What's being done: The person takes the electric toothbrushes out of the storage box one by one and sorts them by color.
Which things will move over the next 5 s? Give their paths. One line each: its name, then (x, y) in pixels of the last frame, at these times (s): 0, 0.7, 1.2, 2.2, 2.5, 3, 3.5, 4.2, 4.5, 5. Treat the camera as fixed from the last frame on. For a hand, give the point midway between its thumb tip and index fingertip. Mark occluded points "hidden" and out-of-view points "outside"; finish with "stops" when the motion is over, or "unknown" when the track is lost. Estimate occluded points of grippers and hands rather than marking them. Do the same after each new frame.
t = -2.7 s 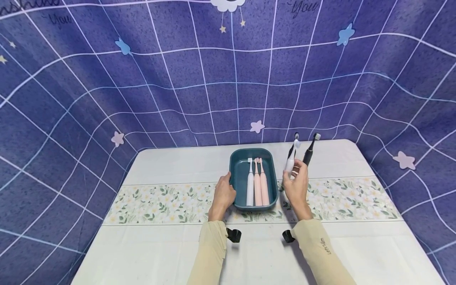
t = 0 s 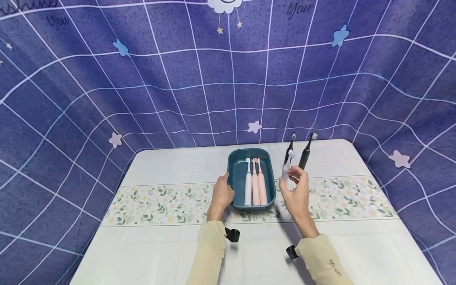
white electric toothbrush: (248, 182) (248, 182) (248, 182) (241, 182) (239, 182) (238, 182) (238, 181) (239, 177) (242, 172) (243, 169)
right hand: (282, 173) (248, 178) (243, 178) (235, 178) (235, 177) (234, 178) (232, 179) (235, 174) (237, 169) (240, 167)

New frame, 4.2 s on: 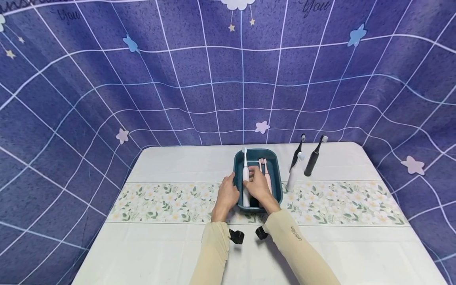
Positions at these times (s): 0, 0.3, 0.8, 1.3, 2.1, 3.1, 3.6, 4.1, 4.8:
white electric toothbrush: (246, 177) (248, 172) (250, 170) (254, 170) (278, 176) (308, 178) stops
right hand: (241, 174) (244, 170) (247, 168) (250, 169) (275, 176) (306, 179) (309, 175) (306, 173) (304, 175)

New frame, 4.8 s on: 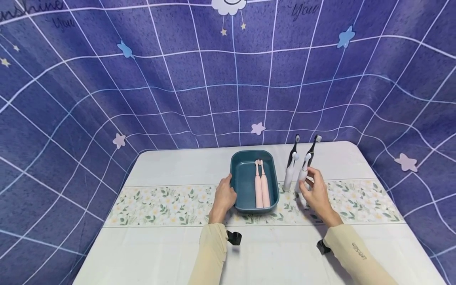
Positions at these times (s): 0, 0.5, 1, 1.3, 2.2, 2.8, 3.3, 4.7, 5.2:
pink electric toothbrush: (258, 184) (258, 184) (258, 184) (258, 184) (258, 184) (258, 184) (257, 183) (240, 183) (240, 182)
right hand: (299, 175) (299, 176) (308, 175) (310, 177) (269, 180) (255, 178) (250, 181) (237, 182) (236, 183)

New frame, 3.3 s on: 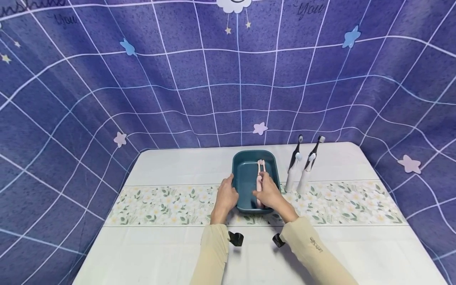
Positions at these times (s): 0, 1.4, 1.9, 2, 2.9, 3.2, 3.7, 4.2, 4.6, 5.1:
pink electric toothbrush: (259, 184) (241, 183) (241, 183) (242, 182) (245, 175) (247, 172) (256, 174) (272, 177) (288, 183) (294, 187)
right hand: (252, 181) (239, 182) (238, 183) (238, 182) (241, 174) (244, 171) (254, 173) (268, 179) (284, 185) (291, 189)

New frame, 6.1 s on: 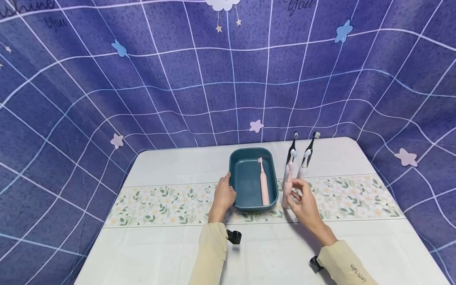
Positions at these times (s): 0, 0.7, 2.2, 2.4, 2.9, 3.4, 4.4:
right hand: (285, 189) (285, 192) (286, 193) (288, 192) (293, 194) (288, 197) (257, 188)

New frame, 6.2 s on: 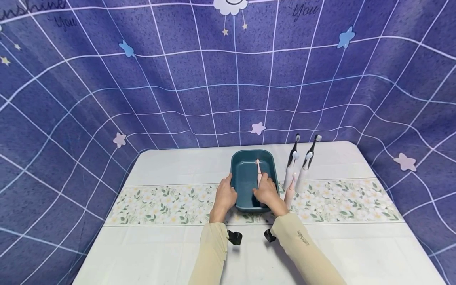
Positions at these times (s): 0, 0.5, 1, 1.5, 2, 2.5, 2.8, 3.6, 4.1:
pink electric toothbrush: (259, 180) (257, 182) (254, 180) (253, 174) (253, 171) (254, 172) (257, 179) (276, 197) (301, 198)
right hand: (253, 181) (254, 185) (250, 182) (250, 176) (249, 173) (250, 177) (254, 184) (271, 203) (296, 204)

